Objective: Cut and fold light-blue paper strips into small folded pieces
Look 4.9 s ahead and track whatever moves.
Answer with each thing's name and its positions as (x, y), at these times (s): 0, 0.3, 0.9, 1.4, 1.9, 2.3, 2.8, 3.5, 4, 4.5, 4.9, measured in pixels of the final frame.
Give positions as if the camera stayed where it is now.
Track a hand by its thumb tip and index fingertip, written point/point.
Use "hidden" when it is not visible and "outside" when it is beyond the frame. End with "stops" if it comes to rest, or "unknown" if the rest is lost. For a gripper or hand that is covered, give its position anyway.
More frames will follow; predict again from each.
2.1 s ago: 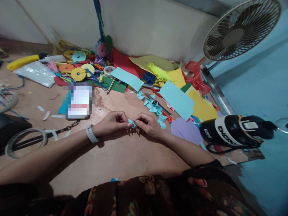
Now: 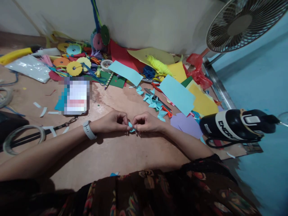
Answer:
small folded light-blue paper piece: (131, 127) (131, 118) (131, 119) (131, 119) (129, 126) (131, 113) (132, 114) (130, 117) (132, 116) (129, 116) (128, 125)
left hand: (133, 129)/(126, 126) (133, 115)/(129, 121) (135, 122)/(132, 129) (133, 120)/(128, 129) (131, 122)/(125, 129) (130, 114)/(128, 115) (131, 116)/(129, 114) (128, 114)/(127, 114) (131, 117)/(128, 110) (130, 114)/(129, 115) (132, 120)/(129, 130)
right hand: (135, 128)/(133, 129) (134, 120)/(134, 121) (134, 120)/(135, 121) (133, 121)/(133, 122) (131, 126)/(132, 126) (134, 116)/(134, 118) (133, 115)/(134, 116) (133, 118)/(132, 115) (134, 115)/(133, 117) (132, 117)/(133, 122) (130, 124)/(132, 128)

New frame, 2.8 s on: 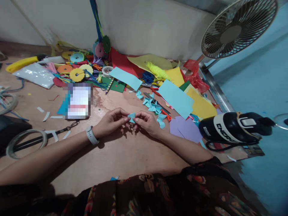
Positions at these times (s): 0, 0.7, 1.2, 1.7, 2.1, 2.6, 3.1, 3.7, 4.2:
small folded light-blue paper piece: (132, 118) (130, 120) (132, 119) (129, 120) (128, 129) (130, 138) (133, 130) (140, 125) (141, 125)
left hand: (131, 119)/(129, 117) (128, 118)/(127, 118) (131, 120)/(128, 114) (130, 117)/(129, 119) (132, 124)/(129, 133) (134, 132)/(128, 143) (134, 129)/(126, 137) (133, 118)/(131, 130) (140, 127)/(134, 134)
right hand: (133, 119)/(134, 120) (133, 121)/(132, 119) (134, 119)/(133, 121) (132, 121)/(133, 125) (130, 127)/(132, 131) (134, 135)/(133, 139) (137, 130)/(136, 134) (145, 124)/(144, 129) (143, 125)/(144, 131)

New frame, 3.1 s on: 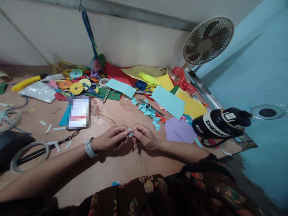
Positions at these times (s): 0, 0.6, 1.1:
small folded light-blue paper piece: (130, 133) (136, 128) (138, 128)
left hand: (131, 132)/(124, 141) (130, 122)/(129, 133) (137, 130)/(132, 137)
right hand: (133, 132)/(134, 136) (140, 126)/(141, 131) (139, 128)/(141, 133)

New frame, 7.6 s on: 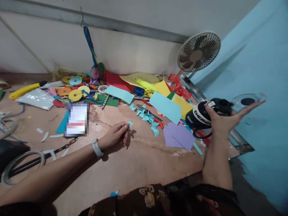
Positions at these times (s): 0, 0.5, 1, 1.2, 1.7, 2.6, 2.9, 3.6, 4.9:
small folded light-blue paper piece: hidden hidden hidden hidden hidden hidden (152, 119) (133, 122) (132, 123)
left hand: (131, 124)/(130, 132) (131, 124)/(129, 131) (130, 125)/(130, 131) (130, 127)/(130, 130) (129, 128)/(129, 132) (129, 126)/(127, 126) (127, 123)/(126, 123) (127, 125)/(129, 122) (128, 125)/(128, 125)
right hand: (202, 108)/(259, 100) (207, 110)/(260, 106) (168, 114)/(165, 107) (138, 123)/(135, 119) (131, 124)/(129, 124) (157, 120)/(156, 120) (156, 124)/(157, 126) (135, 122)/(136, 122) (133, 122)/(134, 124)

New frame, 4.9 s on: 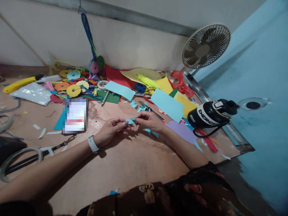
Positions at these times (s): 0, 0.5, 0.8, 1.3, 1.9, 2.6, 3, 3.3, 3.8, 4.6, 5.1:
small folded light-blue paper piece: (128, 121) (129, 123) (129, 124) (128, 124) (128, 124) (129, 127) (129, 128) (129, 128) (129, 128) (130, 130) (130, 132)
left hand: (128, 123)/(129, 123) (129, 125)/(131, 126) (131, 127)/(131, 129) (128, 124)/(131, 127) (128, 123)/(129, 127) (132, 131)/(134, 137) (133, 132)/(134, 137) (132, 132)/(134, 137) (134, 134)/(135, 136) (132, 131)/(136, 135) (134, 134)/(135, 138)
right hand: (134, 120)/(135, 122) (132, 120)/(135, 123) (131, 123)/(131, 122) (132, 125)/(128, 124) (134, 129)/(127, 122) (130, 126)/(130, 127) (129, 127)/(133, 130) (130, 126)/(133, 129) (129, 128)/(133, 129) (131, 126)/(134, 127) (130, 130)/(133, 129)

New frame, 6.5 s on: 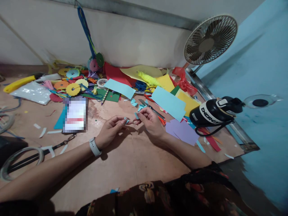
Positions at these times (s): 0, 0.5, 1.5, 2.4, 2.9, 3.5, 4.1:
small folded light-blue paper piece: (137, 115) (134, 119) (126, 133) (130, 123) (129, 123) (128, 125) (128, 125)
left hand: (127, 120)/(127, 119) (126, 118)/(125, 111) (128, 123)/(129, 117) (124, 125)/(125, 122) (126, 127)/(126, 124) (125, 127)/(126, 121) (126, 128)/(127, 121)
right hand: (137, 112)/(140, 114) (134, 116)/(136, 118) (127, 130)/(129, 131) (132, 123)/(131, 123) (131, 124)/(129, 123) stops

